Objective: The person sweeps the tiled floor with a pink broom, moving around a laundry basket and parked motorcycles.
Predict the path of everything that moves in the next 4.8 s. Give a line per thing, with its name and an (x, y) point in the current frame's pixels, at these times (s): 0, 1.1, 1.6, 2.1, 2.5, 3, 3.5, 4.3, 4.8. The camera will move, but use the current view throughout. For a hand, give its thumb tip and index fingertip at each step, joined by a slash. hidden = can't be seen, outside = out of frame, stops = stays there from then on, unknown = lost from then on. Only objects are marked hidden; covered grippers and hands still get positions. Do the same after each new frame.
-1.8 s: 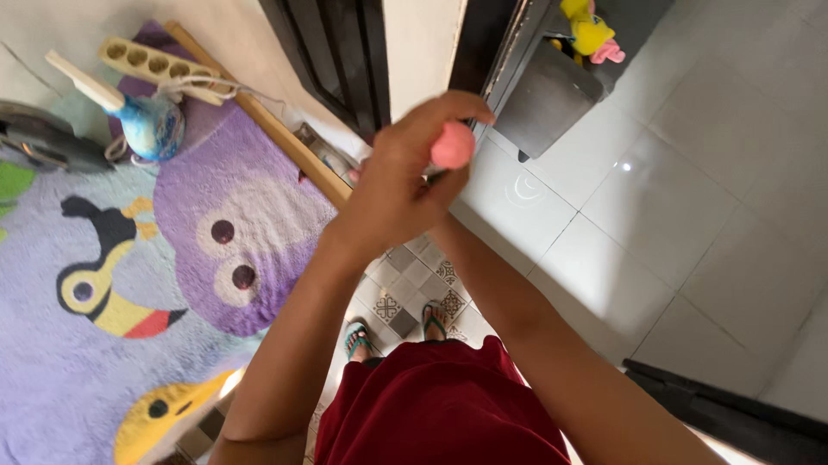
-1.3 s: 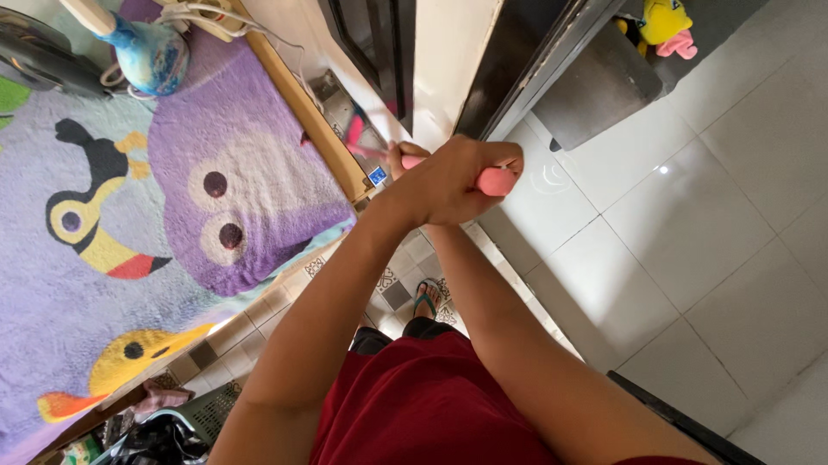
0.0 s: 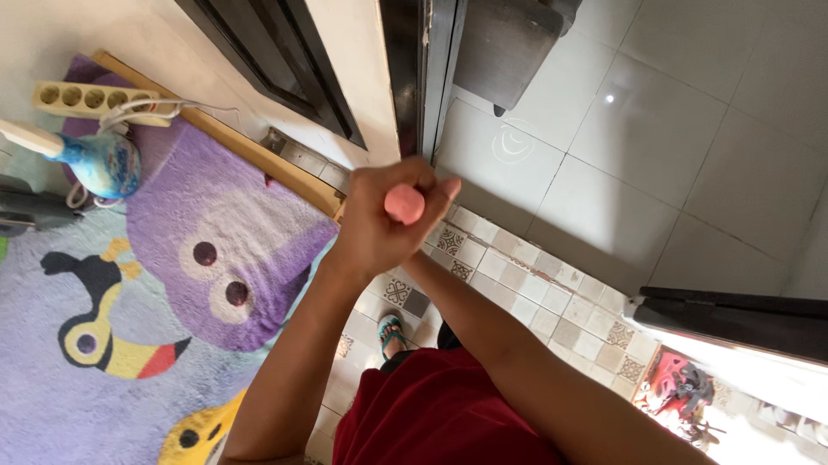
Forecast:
pink broom: (402, 207) (384, 275) (367, 296) (399, 309) (456, 305) (520, 342) (515, 303) outside outside
left hand: (455, 187)/(429, 208) (429, 358)/(408, 341) (405, 344)/(385, 341) (403, 374)/(384, 368) (506, 371)/(490, 363) (576, 428)/(561, 401) (614, 383)/(613, 393) outside outside
right hand: (364, 209)/(369, 214) (356, 266)/(362, 269) (341, 252)/(347, 257) (397, 280)/(406, 270) (441, 254)/(445, 248) (488, 280)/(490, 273) (484, 254)/(486, 247) (726, 389)/(717, 379) (753, 454)/(749, 449)

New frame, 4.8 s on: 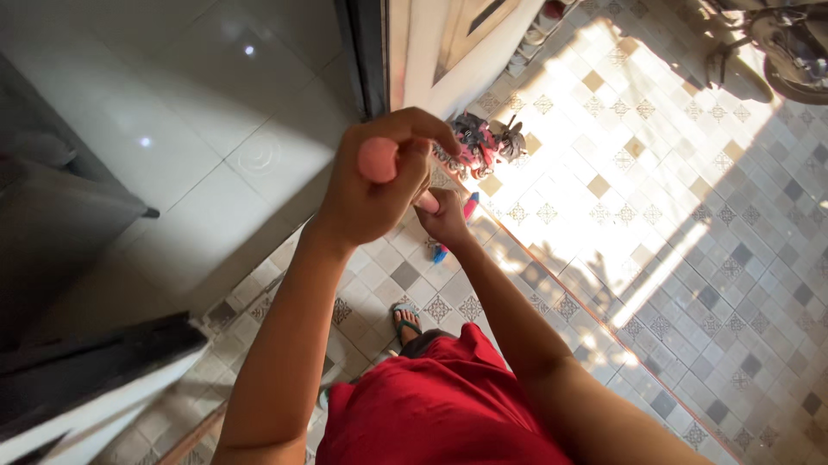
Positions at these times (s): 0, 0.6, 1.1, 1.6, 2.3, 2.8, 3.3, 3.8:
pink broom: (427, 201) (463, 242) (203, 425) (305, 425) (433, 334) (602, 298) (650, 244) (672, 278)
left hand: (428, 147)/(451, 152) (505, 243)/(526, 248) outside outside (486, 351)/(498, 343) (698, 357)/(728, 362) (773, 116)/(776, 110) outside/(803, 236)
right hand: (414, 202)/(413, 201) (422, 220)/(430, 215) (224, 383)/(220, 374) (300, 378)/(297, 368) (393, 312)/(390, 306) (537, 273)/(550, 280) (595, 250)/(595, 258) (618, 270)/(608, 273)

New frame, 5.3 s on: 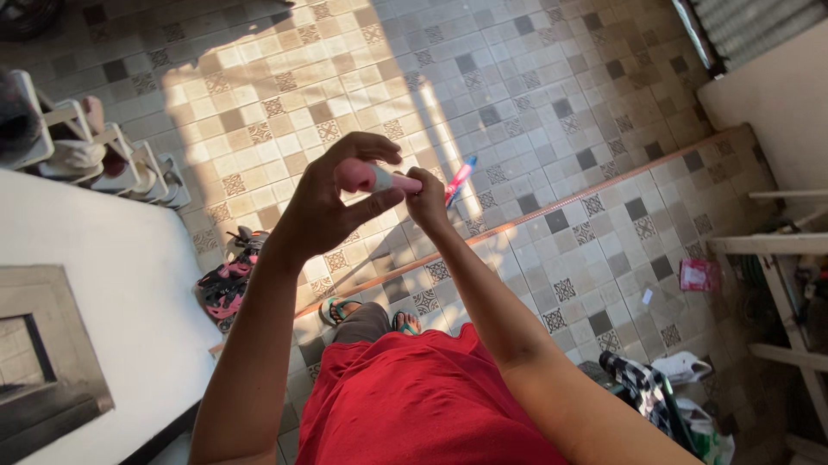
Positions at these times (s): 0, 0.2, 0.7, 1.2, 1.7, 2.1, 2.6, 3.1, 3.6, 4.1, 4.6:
pink broom: (411, 185) (370, 146) (173, 141) (84, 127) (130, 126) (194, 145) (183, 149) (193, 192) (192, 244) (196, 228) (192, 163)
pink and black roller skate: (222, 297) (222, 297) (222, 297) (222, 297) (222, 297) (222, 297) (237, 300) (253, 307) (227, 352) (221, 394) (227, 391)
left hand: (394, 197)/(385, 163) (239, 192)/(227, 169) (146, 314)/(142, 310) (220, 294)/(216, 298) (260, 267)/(255, 270) (262, 264)/(250, 265) (239, 287)/(231, 285) (249, 316)/(240, 314) (219, 362)/(213, 366) (218, 372)/(197, 403) (285, 243)/(273, 238)
right hand: (406, 180)/(406, 181) (350, 142)/(361, 154) (144, 147)/(177, 154) (68, 143)/(97, 142) (120, 141)/(139, 144) (182, 152)/(198, 156) (169, 155)/(188, 158) (184, 202)/(202, 200) (184, 253)/(202, 251) (186, 237)/(204, 234) (179, 169)/(199, 174)

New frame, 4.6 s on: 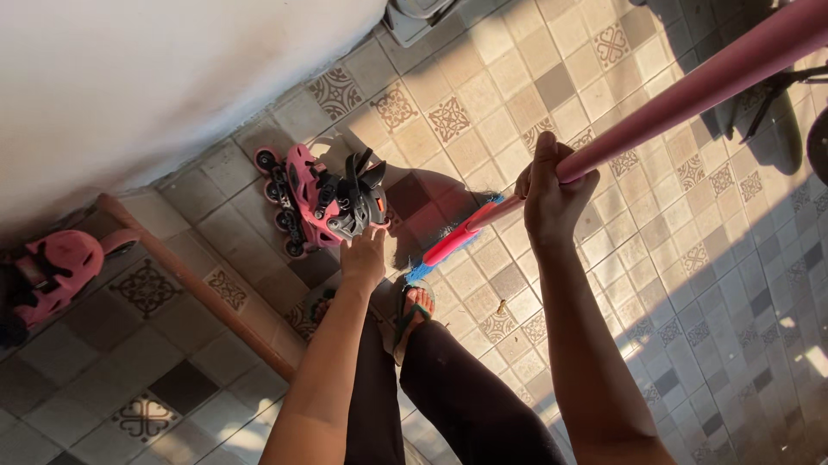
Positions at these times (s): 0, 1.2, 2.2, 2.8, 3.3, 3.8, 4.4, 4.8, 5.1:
pink broom: (569, 168) (474, 171) (307, 239) (307, 288) hidden hidden hidden hidden hidden
pink and black roller skate: (323, 199) (219, 291) (63, 348) (7, 463) stops
left hand: (378, 257)/(381, 229) (194, 342)/(197, 324) (31, 414)/outside outside unknown
right hand: (545, 133)/(538, 181) (437, 159)/(451, 198) (258, 231)/(290, 262) (249, 328)/(267, 325) outside outside outside unknown

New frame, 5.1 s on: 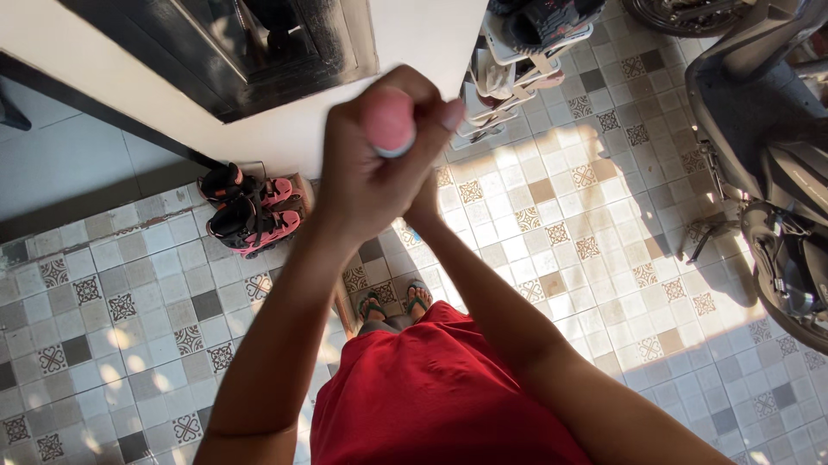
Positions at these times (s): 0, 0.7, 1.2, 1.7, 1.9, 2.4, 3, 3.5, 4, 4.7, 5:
pink broom: (404, 174) (413, 188) (428, 143) (485, 141) (481, 153) (542, 197) (563, 109) (613, 58) (717, 66) outside outside
left hand: (454, 119)/(437, 133) (464, 138)/(454, 147) (498, 117)/(492, 118) (555, 86)/(571, 95) (562, 111)/(569, 117) (615, 179)/(633, 186) (655, 98)/(666, 96) (704, 1)/(724, 3) outside outside outside
right hand: (427, 134)/(411, 136) (391, 187)/(395, 189) (386, 146)/(378, 146) (492, 131)/(481, 130) (434, 146)/(429, 146) (508, 183)/(512, 175) (508, 109)/(504, 111) (612, 73)/(601, 72) (694, 94)/(682, 79) outside outside

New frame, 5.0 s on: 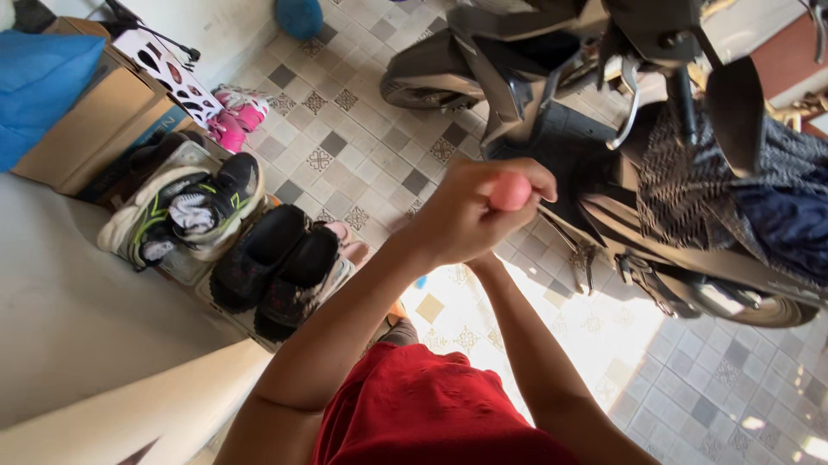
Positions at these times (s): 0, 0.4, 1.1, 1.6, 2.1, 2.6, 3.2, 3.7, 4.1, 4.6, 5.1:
pink broom: (472, 226) (352, 118) (268, 52) (278, 48) (322, 20) outside outside outside outside outside outside
blue ball: (298, 14) (298, 14) (298, 14) (298, 14) (298, 14) (298, 14) (298, 14) (298, 14) outside outside outside
left hand: (540, 206)/(548, 195) outside outside outside outside outside outside outside outside outside outside
right hand: (442, 221)/(443, 216) (357, 146)/(361, 148) (276, 105)/(273, 104) (280, 109)/(287, 108) (303, 70)/(311, 73) outside/(272, 4) outside outside outside outside outside

